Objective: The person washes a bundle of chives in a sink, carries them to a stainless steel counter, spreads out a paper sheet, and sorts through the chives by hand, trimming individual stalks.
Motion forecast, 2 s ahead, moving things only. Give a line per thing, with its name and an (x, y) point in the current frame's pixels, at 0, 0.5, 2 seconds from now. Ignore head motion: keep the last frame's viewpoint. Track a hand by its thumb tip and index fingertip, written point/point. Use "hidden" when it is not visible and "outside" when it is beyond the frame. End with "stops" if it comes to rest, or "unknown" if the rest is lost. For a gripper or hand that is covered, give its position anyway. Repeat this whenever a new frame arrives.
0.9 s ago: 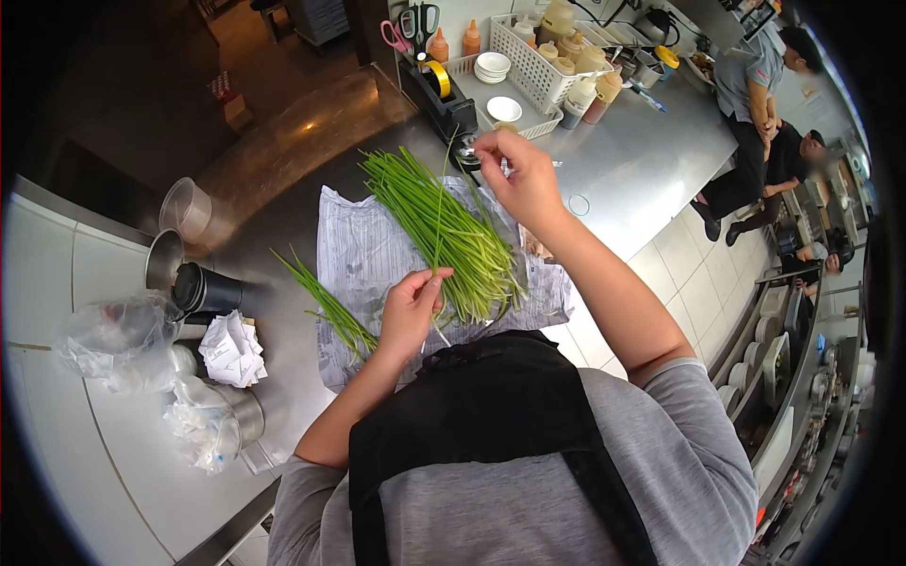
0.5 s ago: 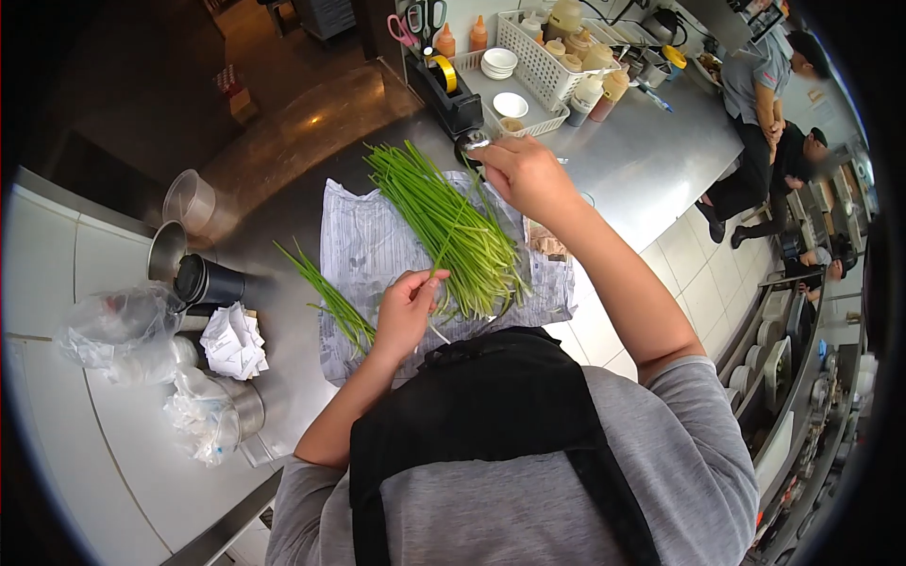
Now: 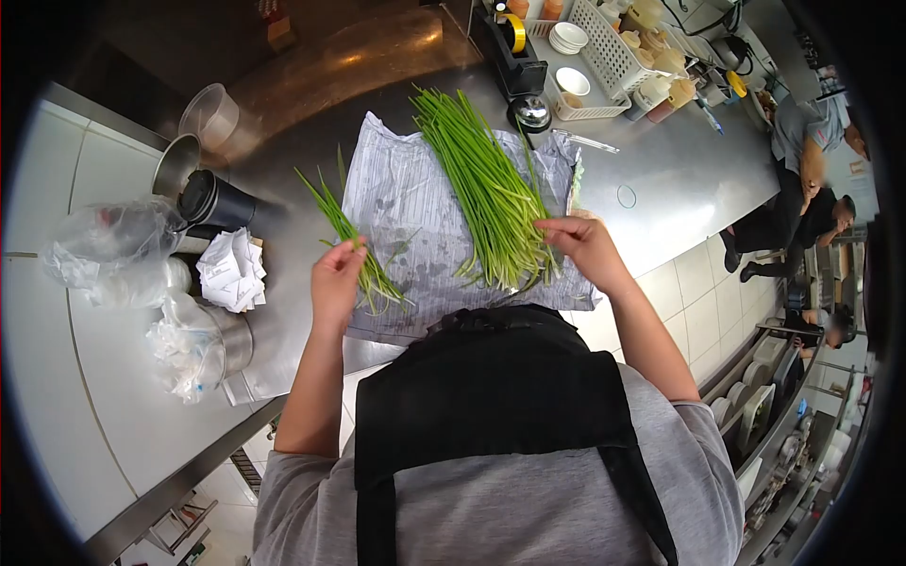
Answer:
left hand: (365, 253)/(366, 244) (425, 237)/(421, 223) (503, 217)/(508, 219)
right hand: (553, 235)/(542, 226) (563, 251)/(561, 249) (552, 210)/(545, 212)

